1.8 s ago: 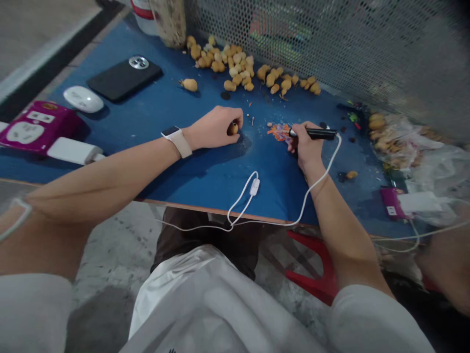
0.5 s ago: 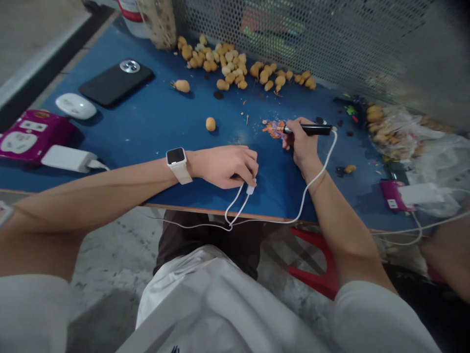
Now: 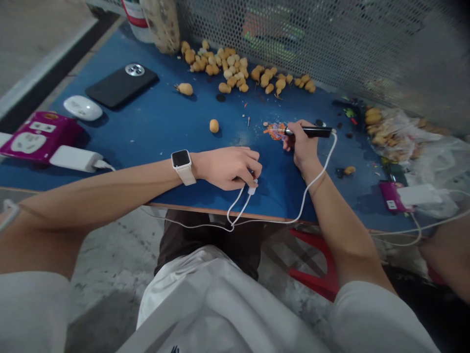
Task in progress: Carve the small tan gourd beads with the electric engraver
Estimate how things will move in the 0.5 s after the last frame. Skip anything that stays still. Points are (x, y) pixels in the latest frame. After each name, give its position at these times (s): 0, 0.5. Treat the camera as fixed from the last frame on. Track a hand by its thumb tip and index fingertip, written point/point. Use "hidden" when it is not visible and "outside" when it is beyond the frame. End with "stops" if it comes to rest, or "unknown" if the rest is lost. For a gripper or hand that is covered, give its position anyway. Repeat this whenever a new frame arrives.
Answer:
left hand: (250, 181)/(248, 197) (247, 140)/(254, 138)

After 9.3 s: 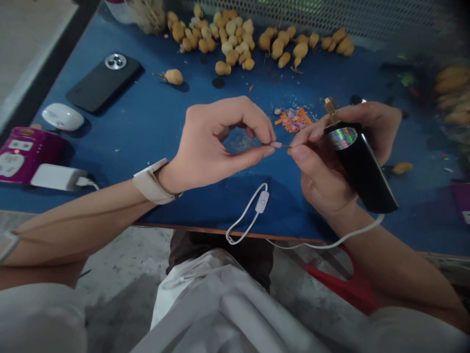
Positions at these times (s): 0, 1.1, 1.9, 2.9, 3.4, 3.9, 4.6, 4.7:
black electric engraver pen: (360, 165) (358, 156) (365, 143) (355, 128) (351, 124) (345, 124) (340, 120) (338, 121)
small tan gourd bead: (209, 121) (209, 121) (209, 121) (209, 121) (209, 121) (209, 121) (223, 127) (224, 126)
pink-tipped engraver bit: (281, 145) (279, 139) (272, 125) (292, 108) (292, 108) (290, 110) (275, 134) (274, 130)
left hand: (298, 161)/(262, 147) (281, 142)/(277, 138) (282, 128)/(270, 125) (262, 209)/(256, 212) (263, 209)/(253, 213) (227, 120)/(209, 109) (228, 134)/(226, 128) (231, 135)/(230, 127)
right hand: (293, 154)/(326, 120) (312, 130)/(334, 108) (342, 106)/(314, 128) (376, 74)/(317, 113) (349, 80)/(309, 114) (336, 85)/(305, 118) (296, 101)/(308, 129) (297, 98)/(306, 127)

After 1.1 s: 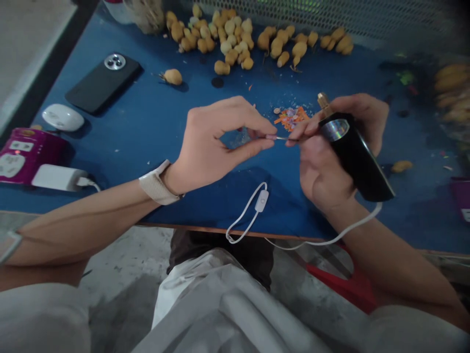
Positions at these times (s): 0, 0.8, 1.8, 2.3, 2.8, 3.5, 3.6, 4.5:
black electric engraver pen: (355, 155) (362, 142) (353, 127) (349, 123) (343, 123) (339, 119) (336, 120) (310, 129)
small tan gourd bead: (209, 121) (209, 121) (209, 121) (209, 121) (209, 121) (222, 126) (223, 126) (244, 137)
pink-tipped engraver bit: (278, 138) (271, 124) (290, 108) (291, 107) (289, 109) (274, 133) (273, 129) (257, 130)
left hand: (280, 142)/(275, 138) (280, 128)/(269, 124) (261, 208)/(256, 212) (262, 208)/(253, 212) (226, 120)/(208, 109) (228, 134)/(226, 128) (230, 135)/(229, 126) (250, 147)/(248, 136)
right hand: (310, 130)/(331, 107) (339, 105)/(313, 127) (373, 73)/(315, 113) (347, 79)/(308, 113) (335, 84)/(304, 117) (295, 100)/(307, 129) (296, 97)/(305, 127) (277, 109)/(275, 127)

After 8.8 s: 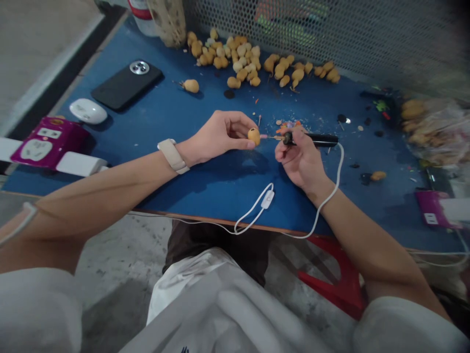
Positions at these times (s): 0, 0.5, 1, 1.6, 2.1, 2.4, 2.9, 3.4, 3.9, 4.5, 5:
small tan gourd bead: (254, 136) (255, 140) (255, 141) (255, 140) (255, 141) (255, 141) (254, 142) (254, 143) (255, 144) stops
left hand: (260, 149)/(254, 135) (263, 152)/(257, 137) (265, 151)/(257, 139) (264, 152)/(259, 140) (263, 152)/(259, 140) (263, 153)/(259, 139) (263, 155)/(259, 139) (261, 156)/(258, 140) (262, 158)/(259, 141) (261, 159)/(260, 145) (262, 162)/(258, 145)
right hand: (290, 119)/(283, 135) (282, 118)/(278, 136) (280, 120)/(278, 137) (281, 121)/(278, 137) (280, 120)/(278, 137) (281, 120)/(278, 137) (284, 123)/(279, 136) (283, 125)/(280, 137) (283, 125)/(280, 136) (280, 120)/(280, 136) (279, 118)/(280, 137)

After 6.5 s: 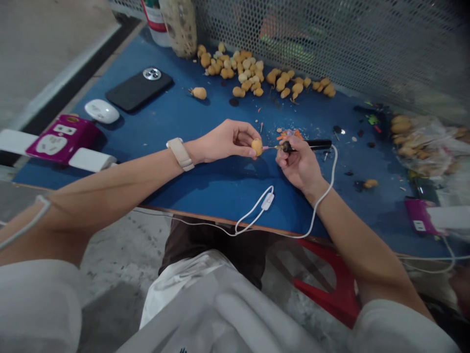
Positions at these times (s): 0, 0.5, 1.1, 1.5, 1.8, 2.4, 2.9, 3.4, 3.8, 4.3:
black electric engraver pen: (307, 145) (315, 145) (317, 142) (316, 142) (316, 142) (312, 145) (310, 148) (311, 149) (313, 147) (326, 141)
small tan gourd bead: (257, 147) (252, 144) (237, 143) (227, 143) stops
pink-tipped engraver bit: (268, 148) (276, 142) (279, 129) (277, 131) (276, 132) (270, 140) (267, 144) (267, 144) (267, 141) (229, 102)
left hand: (263, 160)/(257, 146) (254, 153)/(253, 145) (257, 170)/(263, 167) (256, 211)/(265, 214) (262, 209)/(263, 215) (255, 143)/(259, 139) (262, 143)/(260, 147) (265, 146)/(260, 146) (261, 141)/(257, 145) (222, 102)/(217, 106)
right hand: (285, 133)/(285, 143) (299, 133)/(292, 144) (302, 115)/(293, 134) (298, 115)/(293, 134) (293, 116)/(294, 137) (287, 125)/(288, 140) (288, 132)/(283, 142) (290, 134)/(284, 141) (291, 129)/(287, 141) (309, 120)/(299, 130)

